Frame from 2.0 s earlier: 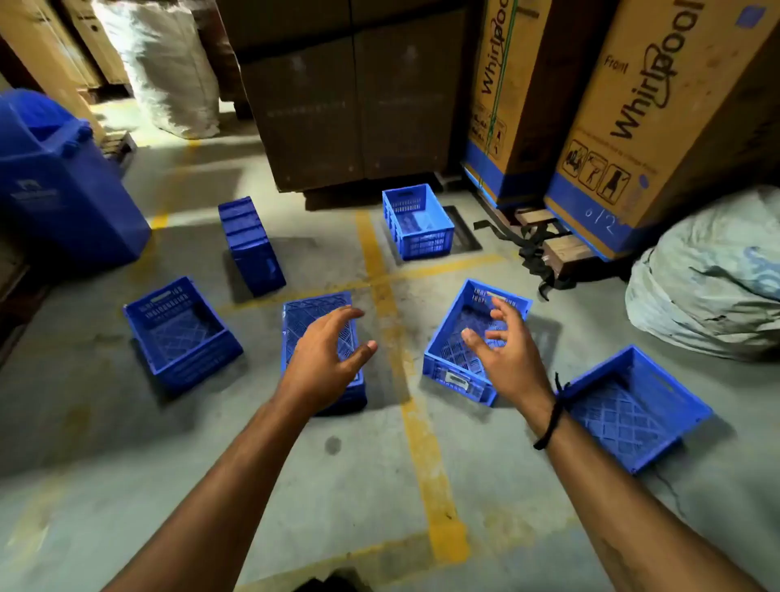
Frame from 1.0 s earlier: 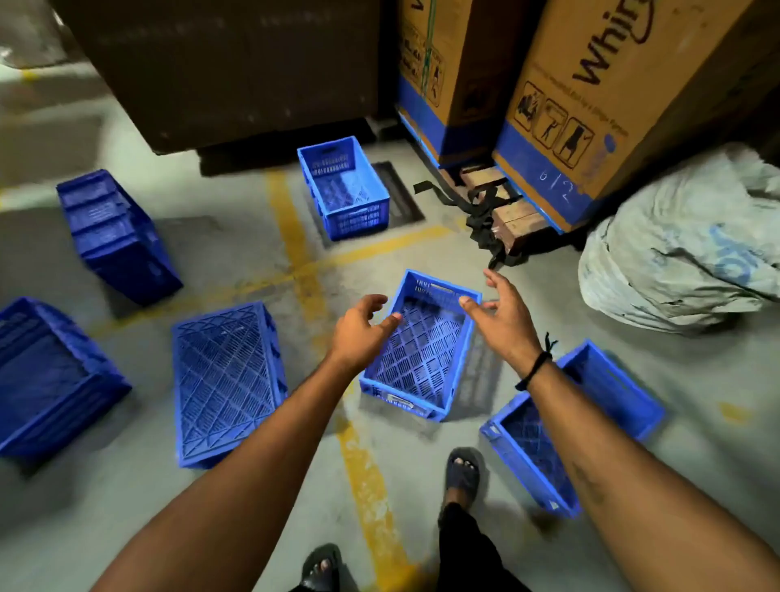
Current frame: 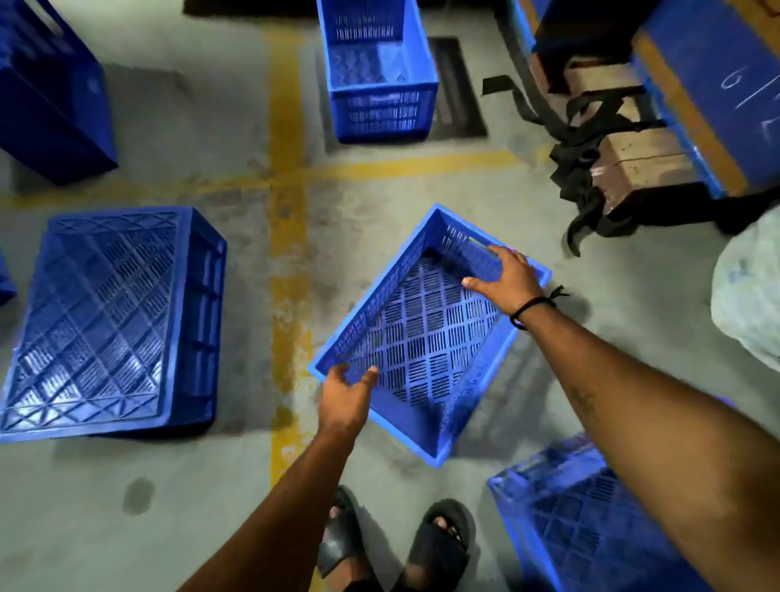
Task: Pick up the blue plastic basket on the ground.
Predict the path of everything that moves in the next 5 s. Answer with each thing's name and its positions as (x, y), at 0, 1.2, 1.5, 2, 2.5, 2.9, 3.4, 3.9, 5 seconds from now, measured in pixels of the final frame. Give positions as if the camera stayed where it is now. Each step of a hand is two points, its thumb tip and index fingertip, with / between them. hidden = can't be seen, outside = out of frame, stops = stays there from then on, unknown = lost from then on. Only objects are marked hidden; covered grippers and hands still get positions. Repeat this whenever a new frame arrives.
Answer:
blue plastic basket with lattice bottom: (427, 332) (415, 336) (414, 331) (414, 333) (408, 308) (366, 226) (316, 67) outside outside
left hand: (376, 369)/(354, 367) (347, 331)/(324, 325) (339, 333)/(315, 310) (313, 349)/(308, 352) (259, 305)/(255, 309) (113, 164)/(111, 176) outside outside outside
right hand: (464, 282)/(490, 249) (490, 273)/(500, 253) (494, 294)/(505, 265) (508, 288)/(513, 272) (521, 263)/(527, 257) (562, 193)/(559, 184) (538, 31)/(535, 25) outside outside

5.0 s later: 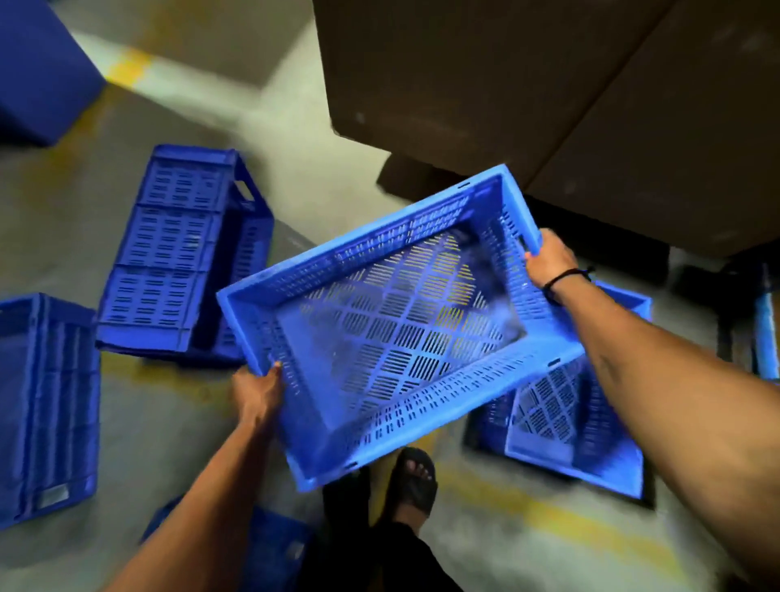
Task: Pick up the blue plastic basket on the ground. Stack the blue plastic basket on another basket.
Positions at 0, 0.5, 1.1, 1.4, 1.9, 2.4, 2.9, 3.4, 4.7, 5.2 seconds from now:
blue plastic basket with lattice bottom: (405, 327) (394, 312) (398, 303) (400, 298) (401, 298) (420, 300) (425, 300) (426, 308) (522, 310) (522, 310)
blue plastic basket with lattice bottom: (570, 393) (570, 393) (570, 393) (570, 393) (570, 393) (570, 393) (570, 393) (570, 393) (570, 393) (555, 379)
left hand: (281, 358)/(281, 380) (318, 346)/(324, 363) (344, 341)/(343, 351) (352, 338)/(334, 350) (369, 403)/(372, 392) (416, 406)/(408, 402) (412, 377)/(402, 371) (392, 403)/(381, 396) (588, 344)/(596, 324) (590, 309)/(593, 293)
right hand: (527, 255)/(531, 246) (462, 242)/(459, 231) (451, 236)/(454, 213) (423, 261)/(425, 230) (417, 383)/(424, 380) (448, 364)/(456, 373) (431, 385)/(440, 374) (418, 401)/(418, 401) (569, 443)/(588, 451) (566, 459)/(582, 451)

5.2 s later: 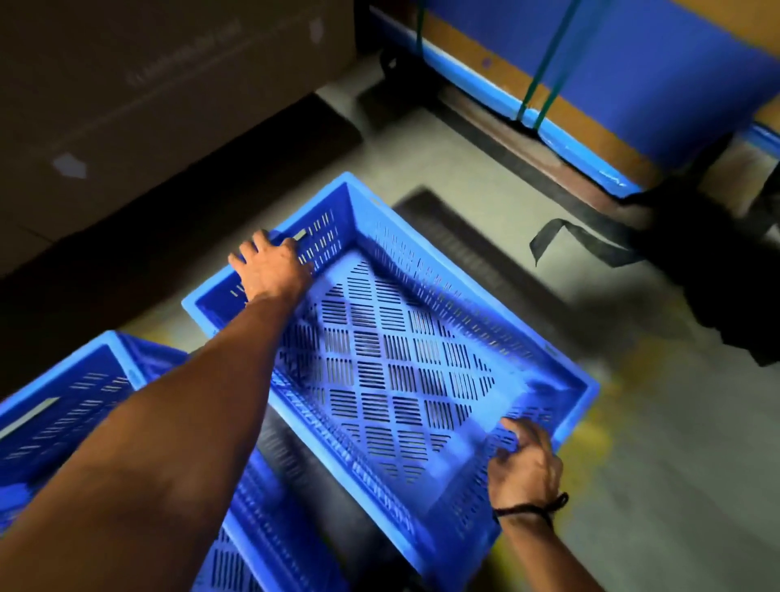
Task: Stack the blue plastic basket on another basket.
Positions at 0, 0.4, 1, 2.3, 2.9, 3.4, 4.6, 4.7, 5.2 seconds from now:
blue plastic basket with lattice bottom: (388, 372) (371, 387) (304, 525) outside outside outside outside outside outside
left hand: (309, 267)/(291, 247) (275, 260)/(267, 238) outside/(4, 123) outside outside outside outside outside outside
right hand: (501, 457)/(499, 424) (496, 464)/(510, 443) outside outside outside outside outside outside outside

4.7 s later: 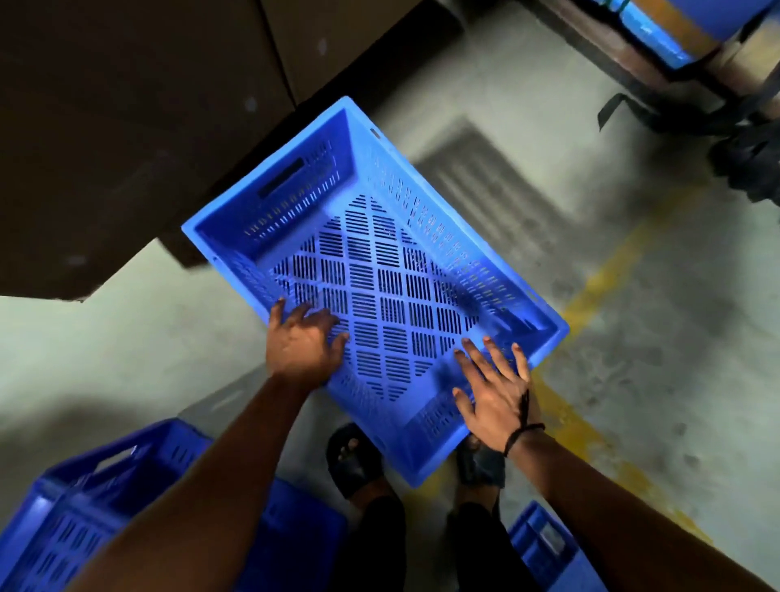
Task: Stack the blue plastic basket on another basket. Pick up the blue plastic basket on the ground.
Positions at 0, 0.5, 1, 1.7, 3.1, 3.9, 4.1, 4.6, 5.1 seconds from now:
blue plastic basket with solid bottom: (158, 519) (158, 519) (158, 519) (158, 519) (158, 519) outside (185, 568) (193, 571) (192, 567)
left hand: (342, 334)/(330, 328) (345, 357)/(341, 338) (342, 358)/(336, 335) (393, 440)/(356, 367) (191, 584)/(131, 591) outside outside outside outside
right hand: (459, 390)/(462, 354) (474, 286)/(468, 250) (487, 288)/(458, 253) (512, 361)/(481, 258) (197, 568)/(169, 534) outside/(94, 586) outside outside (259, 501)/(234, 493)

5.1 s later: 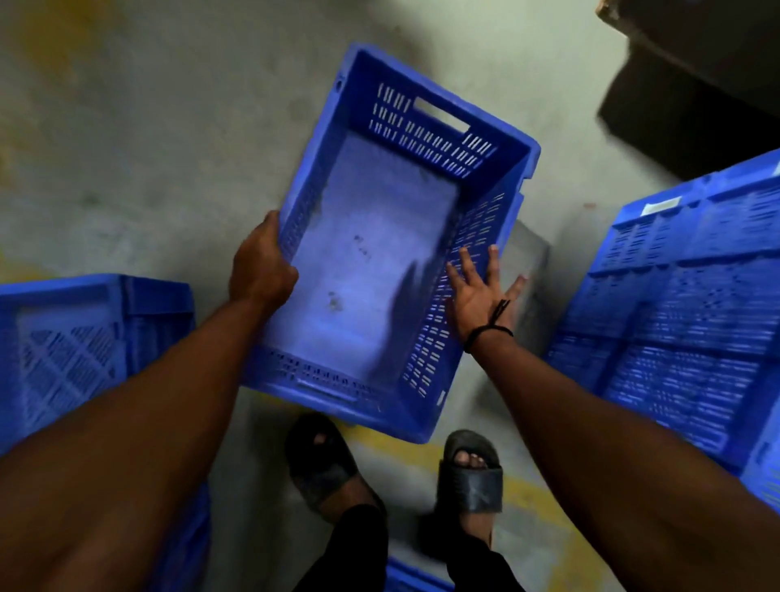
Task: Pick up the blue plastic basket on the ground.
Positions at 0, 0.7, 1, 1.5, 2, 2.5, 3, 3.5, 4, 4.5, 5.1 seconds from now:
blue plastic basket with solid bottom: (388, 247) (381, 237) (374, 229) (374, 229) (386, 241) (376, 227) (373, 223) outside hidden hidden hidden
left hand: (287, 265)/(286, 232) (287, 253)/(286, 212) (288, 255)/(274, 209) (354, 360)/(305, 332) (337, 345)/(305, 329) (276, 279)/(264, 268) (253, 300)/(220, 295) (51, 184)/outside unknown
right hand: (457, 295)/(451, 261) (465, 283)/(452, 239) (440, 254)/(433, 205) (419, 166)/(404, 120) (438, 129)/(435, 96) (481, 157)/(490, 125) (494, 144)/(479, 133) outside unknown

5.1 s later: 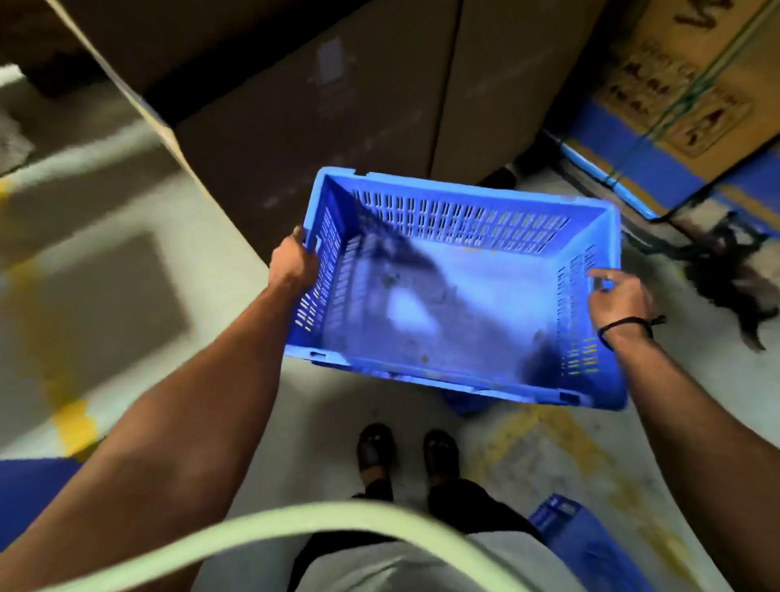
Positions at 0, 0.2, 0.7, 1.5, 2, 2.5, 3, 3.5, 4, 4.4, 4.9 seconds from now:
blue plastic basket with solid bottom: (457, 290) (467, 292) (495, 286) (488, 290) (486, 291) (481, 289) (477, 280) (479, 269) (478, 275) (479, 276) (491, 273)
left hand: (318, 249)/(314, 239) (350, 223)/(346, 214) (428, 189)/(419, 186) (439, 201)/(438, 197) (437, 206)/(440, 201) (437, 209)/(439, 202) (434, 207)/(438, 193) (447, 271)/(440, 268) (448, 272)/(437, 273) (444, 277)/(436, 275) (505, 286)/(500, 278)
right hand: (603, 294)/(592, 277) (599, 320)/(600, 306) (604, 358)/(613, 339) (577, 365)/(588, 353) (568, 365)/(580, 354) (559, 360)/(568, 350) (554, 350)/(566, 341) (451, 341)/(471, 324) (455, 362)/(468, 337) (457, 341)/(467, 325) (538, 315)/(557, 304)

